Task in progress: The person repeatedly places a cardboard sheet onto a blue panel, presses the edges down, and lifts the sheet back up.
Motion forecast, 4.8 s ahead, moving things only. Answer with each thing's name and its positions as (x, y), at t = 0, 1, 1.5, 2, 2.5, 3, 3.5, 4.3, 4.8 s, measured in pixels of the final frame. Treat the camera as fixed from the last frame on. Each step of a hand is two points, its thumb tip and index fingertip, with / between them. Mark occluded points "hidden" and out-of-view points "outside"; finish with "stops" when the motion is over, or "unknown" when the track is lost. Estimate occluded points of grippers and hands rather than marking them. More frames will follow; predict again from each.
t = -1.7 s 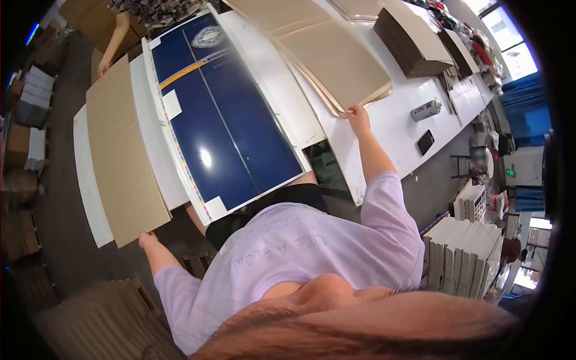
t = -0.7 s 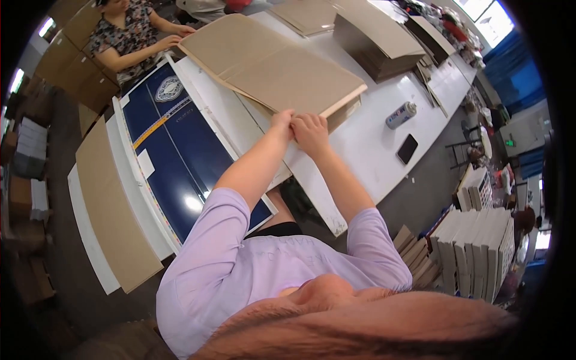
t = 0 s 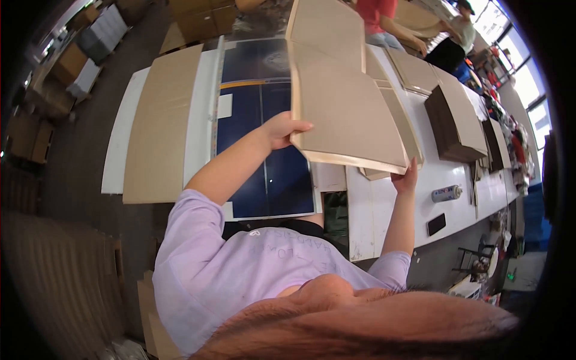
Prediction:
large brown cardboard sheet: (335, 81) (255, 120) (257, 119) (259, 115) (261, 116) (252, 114) (255, 117) (253, 84) (254, 80)
left hand: (311, 126)/(315, 118) (215, 190)/(218, 185) (219, 186)/(217, 183) (214, 167)/(209, 159) (220, 167)/(211, 156) (214, 167)/(207, 154) (214, 208)/(203, 184) (176, 129)/(175, 124) (173, 124)/(167, 121)
right hand: (415, 158)/(400, 151) (314, 186)/(316, 184) (319, 189)/(320, 182) (313, 164)/(319, 149) (302, 163)/(312, 148) (284, 169)/(290, 151) (274, 201)/(272, 199) (330, 128)/(331, 124) (329, 122)/(334, 118)

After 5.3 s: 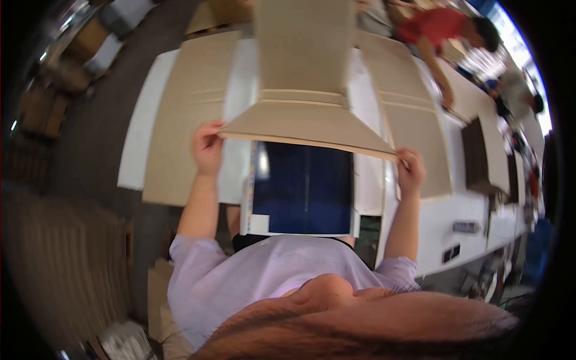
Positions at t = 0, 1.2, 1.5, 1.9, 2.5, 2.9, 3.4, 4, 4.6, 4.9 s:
large brown cardboard sheet: (303, 96) (298, 80) (296, 77) (296, 78) (304, 77) (316, 70) (319, 85) (306, 120) stops
left hand: (223, 134)/(214, 131) (226, 72)/(223, 71) (237, 72)/(239, 69) (240, 67)/(231, 58) (258, 75)/(247, 66) (323, 58)/(325, 52) (305, 97)/(302, 95) (291, 190)/(298, 179) (253, 204)/(249, 181) (254, 201)/(259, 198)
right hand: (398, 158)/(400, 158) (296, 73)/(293, 61) (284, 70)/(294, 67) (286, 70)/(298, 67) (343, 79)/(342, 68) (348, 66)/(350, 55) (383, 111)/(378, 104) (346, 194)/(341, 179) (346, 203)/(344, 184) (346, 203)/(346, 184)

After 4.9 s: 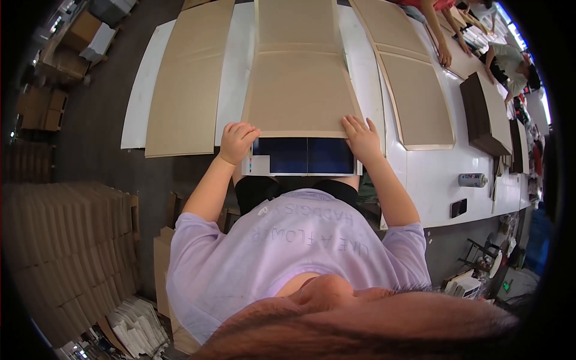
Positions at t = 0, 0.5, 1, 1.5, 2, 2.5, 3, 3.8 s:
large brown cardboard sheet: (300, 61) (299, 59) (299, 56) (301, 51) (283, 13) (181, 66) (190, 71) (190, 71)
left hand: (254, 136)/(259, 131) (282, 145)/(278, 113) (307, 129)/(312, 119) (296, 126)/(306, 116) (233, 99)/(235, 86) (159, 145)/(164, 142) (271, 111)/(269, 103) (383, 147)/(382, 146)
right hand: (347, 139)/(345, 119) (346, 136)/(343, 117) (371, 145)/(387, 125) (408, 149)/(409, 151) (401, 136)/(403, 134) (411, 122)/(412, 123) (374, 140)/(375, 139) (384, 145)/(384, 145)

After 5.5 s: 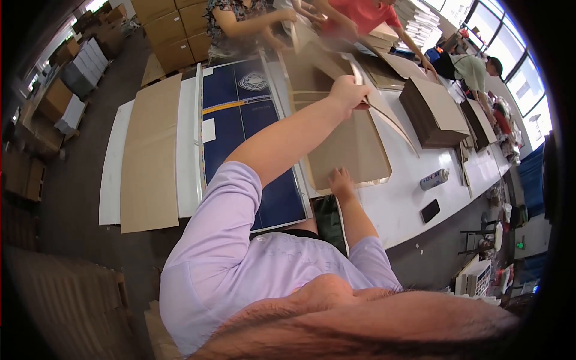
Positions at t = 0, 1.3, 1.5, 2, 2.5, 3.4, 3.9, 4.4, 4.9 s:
large brown cardboard sheet: (347, 76) (239, 136) (241, 136) (241, 140) (239, 140) (241, 138) (238, 141) (240, 140) (235, 114)
left hand: (369, 93)/(368, 90) (208, 208)/(206, 187) (212, 211)/(214, 199) (212, 213)/(212, 212) (200, 191)/(196, 185) (196, 191)/(189, 183) (212, 218)/(207, 202) (208, 230)/(204, 207) (173, 159)/(176, 155)
right hand: (329, 180)/(336, 169) (305, 188)/(298, 174) (305, 190)/(297, 178) (301, 200)/(301, 195) (297, 173)/(303, 157) (274, 180)/(282, 164) (265, 215)/(261, 201) (262, 216)/(263, 213) (310, 148)/(305, 130)

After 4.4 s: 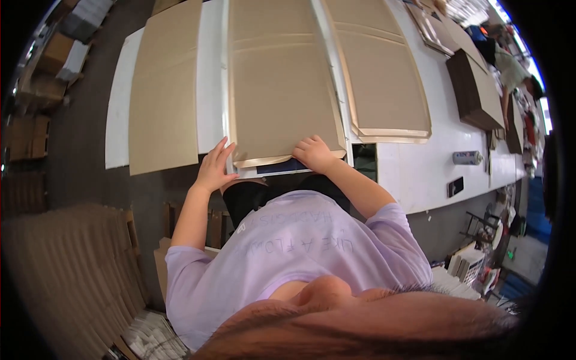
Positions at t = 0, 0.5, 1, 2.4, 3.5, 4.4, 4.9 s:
large brown cardboard sheet: (279, 67) (285, 35) (287, 27) (257, 33) (248, 11) (273, 4) (283, 3)
left hand: (233, 170)/(231, 143) (196, 88)/(200, 82) (190, 85)/(186, 81) (196, 83)/(189, 83) (205, 26)/(202, 23) (256, 2)/outside (265, 2)/(255, 0)
right hand: (296, 157)/(298, 154) (370, 92)/(368, 71) (370, 77)/(375, 70) (379, 67)/(382, 66) (231, 11)/(239, 5) (287, 0)/outside (352, 9)/(348, 3)

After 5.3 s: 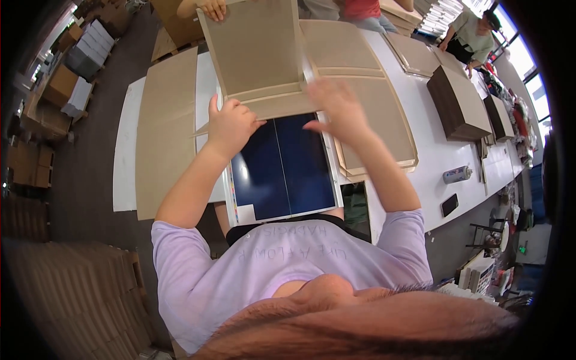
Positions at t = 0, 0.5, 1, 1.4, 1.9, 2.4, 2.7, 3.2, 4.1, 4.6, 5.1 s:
large brown cardboard sheet: (263, 90) (261, 109) (258, 119) (263, 115) (256, 116) (271, 113) (277, 114) (269, 109) (131, 133) (160, 141) (172, 134)
left hand: (261, 123)/(251, 119) (226, 187)/(221, 166) (287, 183)/(287, 176) (242, 185)/(258, 182) (281, 199)/(283, 193) (271, 180)/(275, 176) (261, 172)/(264, 165) (245, 166)/(249, 158) (147, 205)/(145, 189) (204, 188)/(185, 177) (253, 178)/(245, 162)
right hand: (309, 122)/(305, 93) (332, 169)/(326, 152) (333, 180)/(329, 162) (333, 183)/(328, 164) (334, 178)/(331, 159) (360, 177)/(364, 170) (348, 170)/(353, 166) (348, 162)/(350, 161) (346, 162)/(348, 160) (347, 162)/(349, 162) (342, 166)/(344, 166)

